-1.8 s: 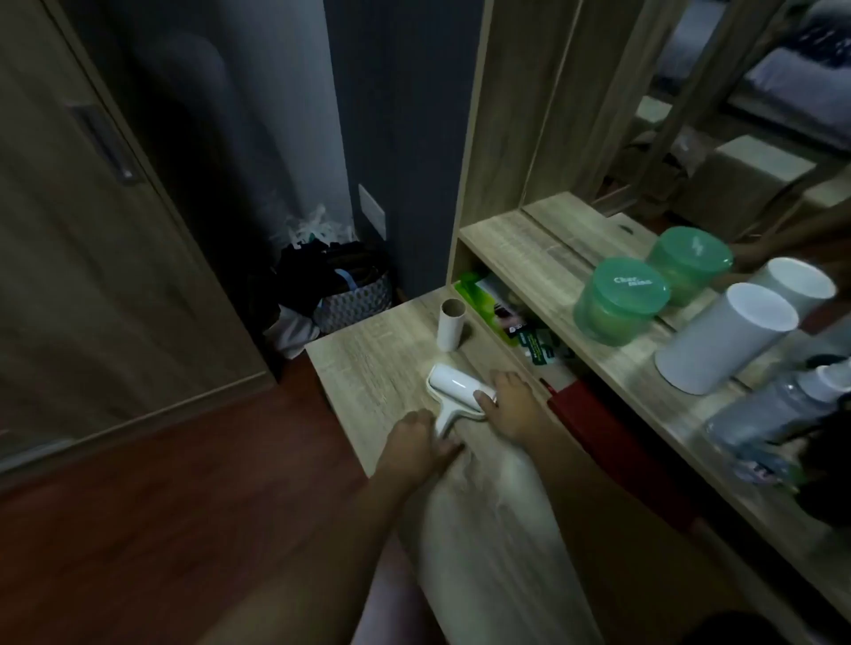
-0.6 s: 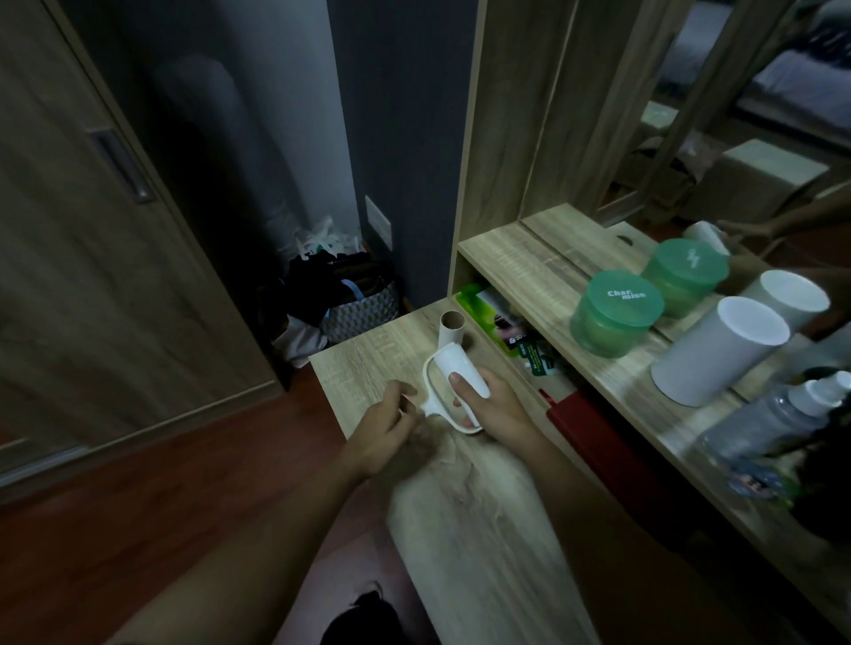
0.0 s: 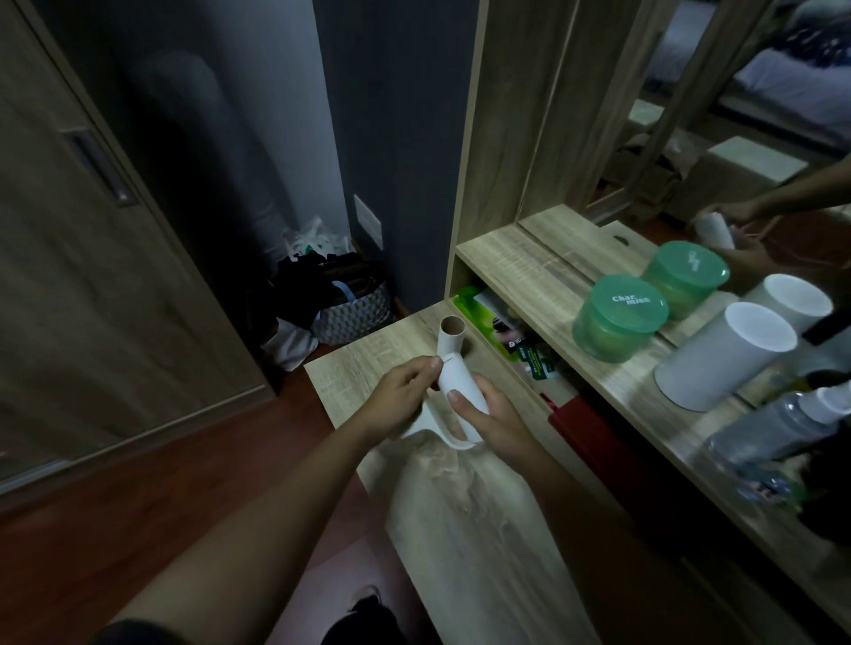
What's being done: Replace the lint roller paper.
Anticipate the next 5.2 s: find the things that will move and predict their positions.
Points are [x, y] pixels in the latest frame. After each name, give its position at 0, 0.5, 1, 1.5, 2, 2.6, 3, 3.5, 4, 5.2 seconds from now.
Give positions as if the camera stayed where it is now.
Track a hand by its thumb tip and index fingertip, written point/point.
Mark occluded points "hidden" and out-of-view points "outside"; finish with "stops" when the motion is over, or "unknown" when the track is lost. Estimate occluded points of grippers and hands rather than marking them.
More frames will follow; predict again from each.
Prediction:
white lint roller handle: [427, 420] [428, 427] [430, 432] [432, 443] [434, 443] [420, 422] [419, 422] [423, 426] [417, 427] [462, 463]
white lint paper roll: [463, 387] [463, 392] [467, 395] [465, 403] [466, 403] [463, 401] [465, 398] [477, 392] [493, 394] [532, 387]
round white end cap: hidden hidden hidden hidden hidden hidden hidden hidden [497, 431] [530, 421]
left hand: [438, 358]/[451, 380] [443, 357]/[447, 386] [450, 358]/[458, 380] [448, 367]/[440, 396] [444, 370]/[445, 391] [446, 348]/[447, 374] [446, 341]/[448, 368] [449, 348]/[452, 364] [447, 354]/[450, 375] [449, 403]/[430, 415]
right hand: [449, 393]/[448, 376] [448, 400]/[456, 355] [449, 402]/[456, 359] [445, 411]/[454, 365] [447, 409]/[456, 365] [445, 388]/[455, 350] [447, 384]/[460, 346] [464, 370]/[472, 348] [495, 367]/[482, 375] [536, 363]/[532, 365]

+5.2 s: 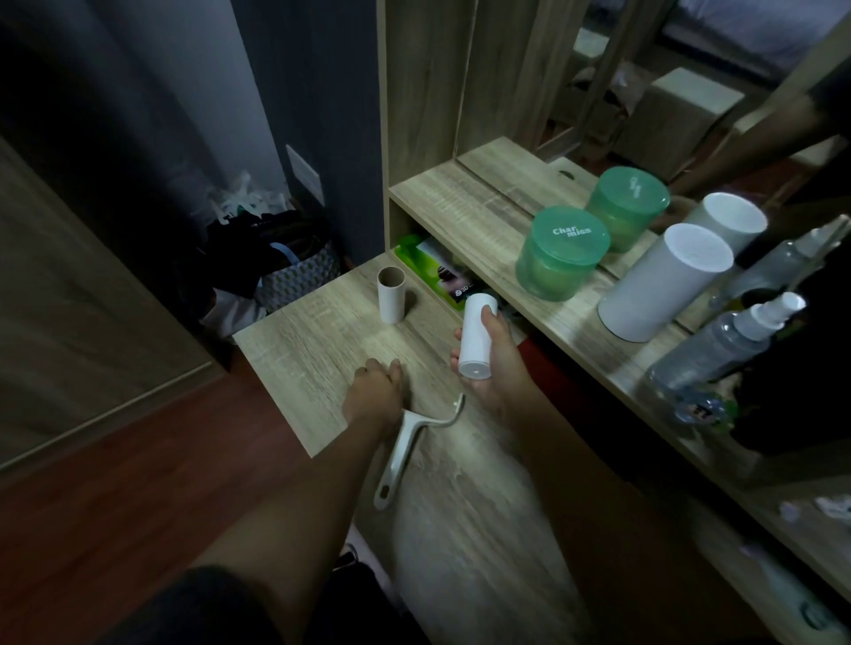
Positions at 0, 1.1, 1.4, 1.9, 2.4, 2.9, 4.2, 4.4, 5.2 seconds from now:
white lint paper roll: [477, 335] [453, 327] [441, 328] [433, 348] [424, 344] [416, 345] [421, 349] [402, 327] [240, 256]
round white end cap: [475, 370] [414, 345] [375, 341] [361, 371] stops
round white end cap: hidden hidden hidden hidden hidden [385, 318] [339, 348] stops
left hand: [394, 360]/[377, 375] [420, 358]/[406, 332] [383, 346]/[372, 328] [372, 383]/[360, 351] [371, 304]/[381, 313] [384, 326]/[390, 320] [322, 339]/[316, 310] [325, 284]/[333, 297] [158, 200]/[176, 213]
right hand: [479, 309]/[478, 312] [449, 320]/[473, 318] [433, 316]/[468, 311] [405, 342]/[421, 301] [395, 344]/[405, 304] [389, 352]/[399, 305] [395, 354]/[404, 306] [366, 337]/[385, 286] [149, 221]/[182, 212]

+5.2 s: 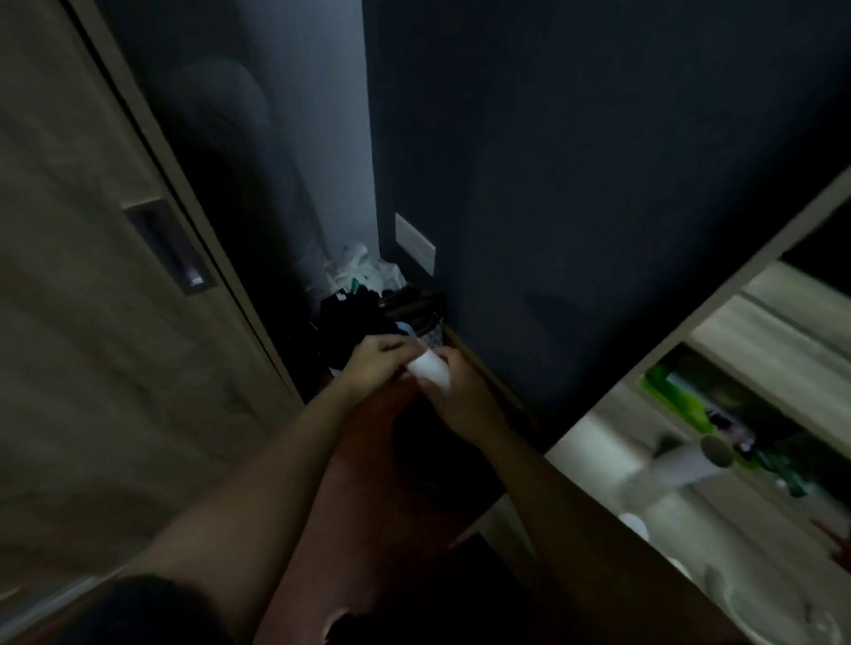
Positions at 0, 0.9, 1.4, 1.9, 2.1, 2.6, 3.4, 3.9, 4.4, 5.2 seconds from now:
white lint paper roll: [429, 368] [430, 430] [434, 448] [434, 448] [434, 448] [434, 448] hidden hidden hidden hidden
white lint paper roll: [689, 464] [689, 464] [689, 464] [689, 464] [689, 464] [689, 464] [696, 465] [716, 479] [767, 497] [820, 537]
round white end cap: [633, 527] [633, 527] [633, 527] [633, 527] [633, 527] [633, 527] [633, 527] [646, 533] [688, 522] [805, 549]
left hand: [426, 349]/[429, 355] [422, 422]/[416, 412] unknown
right hand: [415, 373]/[430, 351] [414, 479]/[432, 469] unknown

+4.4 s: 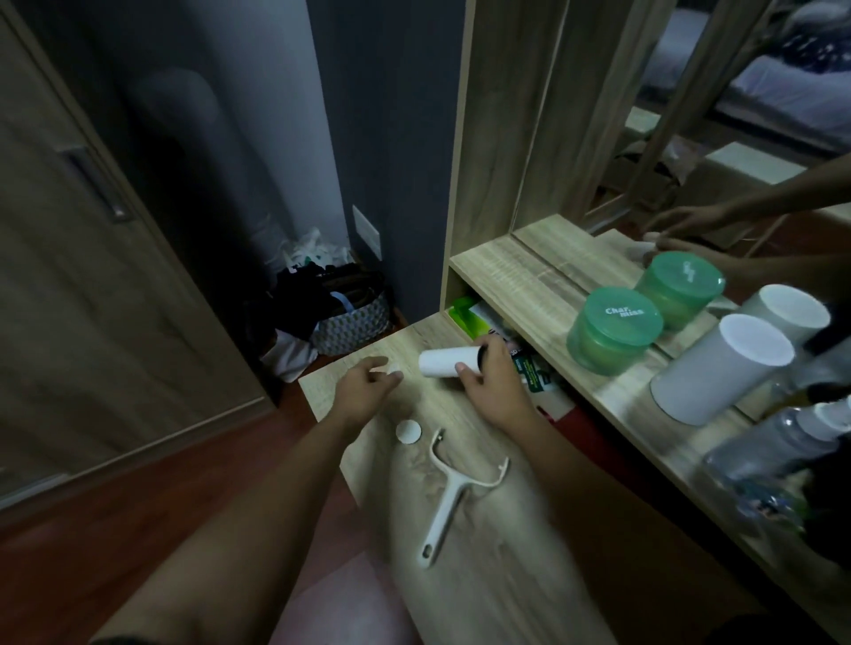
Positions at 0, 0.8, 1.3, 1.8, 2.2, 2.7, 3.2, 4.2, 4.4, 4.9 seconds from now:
white lint paper roll: [451, 362] [462, 379] [454, 380] [390, 373] [370, 363] [407, 354] [447, 396] [457, 427] [457, 429] [453, 412]
round white end cap: [408, 431] [408, 431] [408, 431] [408, 431] [406, 426] [462, 369] [495, 410] [467, 379] [467, 383] [485, 389]
round white end cap: [387, 371] [424, 370] [423, 368] [358, 361] [338, 353] [369, 344] [402, 381] hidden hidden hidden
left hand: [399, 373]/[386, 363] [419, 367]/[426, 362] [419, 363]/[427, 360] [376, 363]/[367, 356] [356, 352]/[346, 350] [390, 345]/[381, 339] [424, 384]/[415, 375] [448, 415]/[476, 425] [449, 382]/[475, 426] [427, 406]/[425, 404]
right hand: [460, 367]/[475, 345] [476, 393]/[489, 369] [464, 400]/[473, 370] [428, 419]/[434, 379] [406, 431]/[410, 410] [457, 391]/[474, 353] [481, 437]/[504, 389] [474, 408]/[470, 381] [472, 411]/[469, 384] [475, 415]/[485, 393]

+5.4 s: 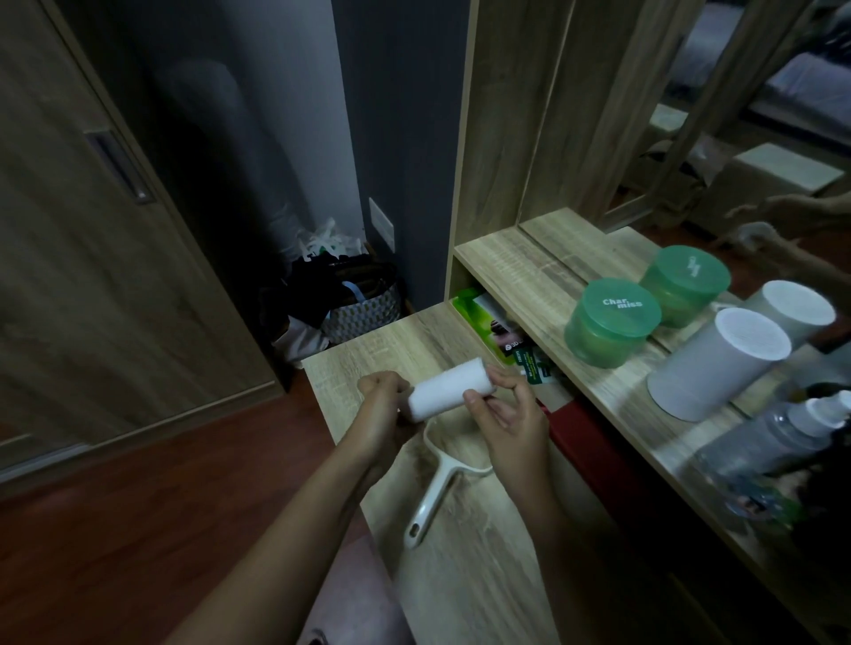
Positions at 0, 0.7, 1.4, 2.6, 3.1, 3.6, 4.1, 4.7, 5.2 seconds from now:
white lint roller handle: [448, 464] [448, 464] [448, 464] [477, 465] [477, 452] [483, 440] [492, 412] [493, 410] [483, 413]
white lint paper roll: [448, 390] [442, 380] [404, 381] [410, 394] [425, 412] [433, 406] [440, 370] [439, 377] [432, 373]
round white end cap: [487, 376] [485, 387] [440, 395] [424, 420] [431, 454] [435, 449] [442, 420] [439, 428] [429, 427]
left hand: [401, 387]/[404, 377] [443, 364]/[420, 356] [439, 386]/[391, 359] [422, 398]/[406, 361] [438, 432]/[426, 364] [444, 433]/[438, 354] [450, 403]/[448, 312] [448, 403]/[449, 313] [438, 399]/[451, 315]
right hand: [468, 396]/[482, 376] [457, 402]/[477, 389] [471, 420]/[472, 395] [475, 402]/[466, 417] [475, 381]/[468, 399] [478, 362]/[472, 377] [490, 317]/[486, 336] [485, 312]/[484, 338] [483, 310]/[480, 327]

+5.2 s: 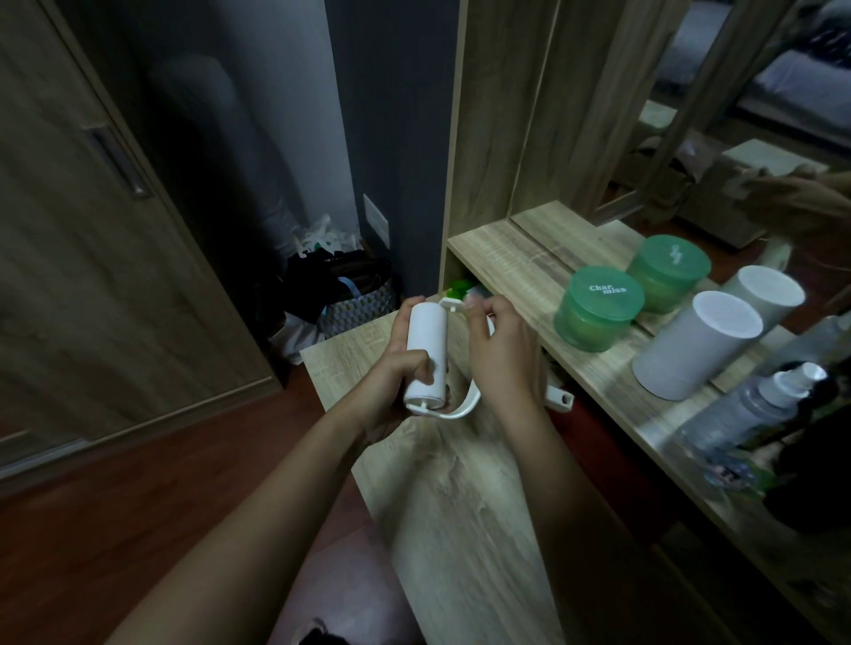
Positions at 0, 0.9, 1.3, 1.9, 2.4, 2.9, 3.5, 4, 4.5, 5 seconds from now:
white lint roller handle: [475, 388] [466, 397] [459, 402] [454, 400] [451, 399] [458, 387] [455, 387] [448, 351] [456, 359] [457, 360]
white lint paper roll: [427, 354] [427, 357] [423, 360] [423, 357] [421, 359] [414, 366] [414, 363] [407, 330] [417, 339] [412, 340]
left hand: [432, 378]/[444, 300] [455, 345]/[448, 305] [450, 353]/[444, 305] [451, 356]/[442, 299] [454, 355]/[439, 320] [444, 367]/[440, 333] [444, 365]/[444, 324] [433, 314]/[420, 313] [420, 312]/[422, 323] [367, 318]/[374, 314]
right hand: [475, 293]/[472, 311] [475, 296]/[464, 305] [472, 298]/[460, 308] [470, 298]/[460, 294] [464, 301]/[448, 300] [449, 308]/[440, 338] [453, 309]/[434, 326] [450, 322]/[439, 292] [448, 358]/[450, 372] [449, 360]/[461, 379]

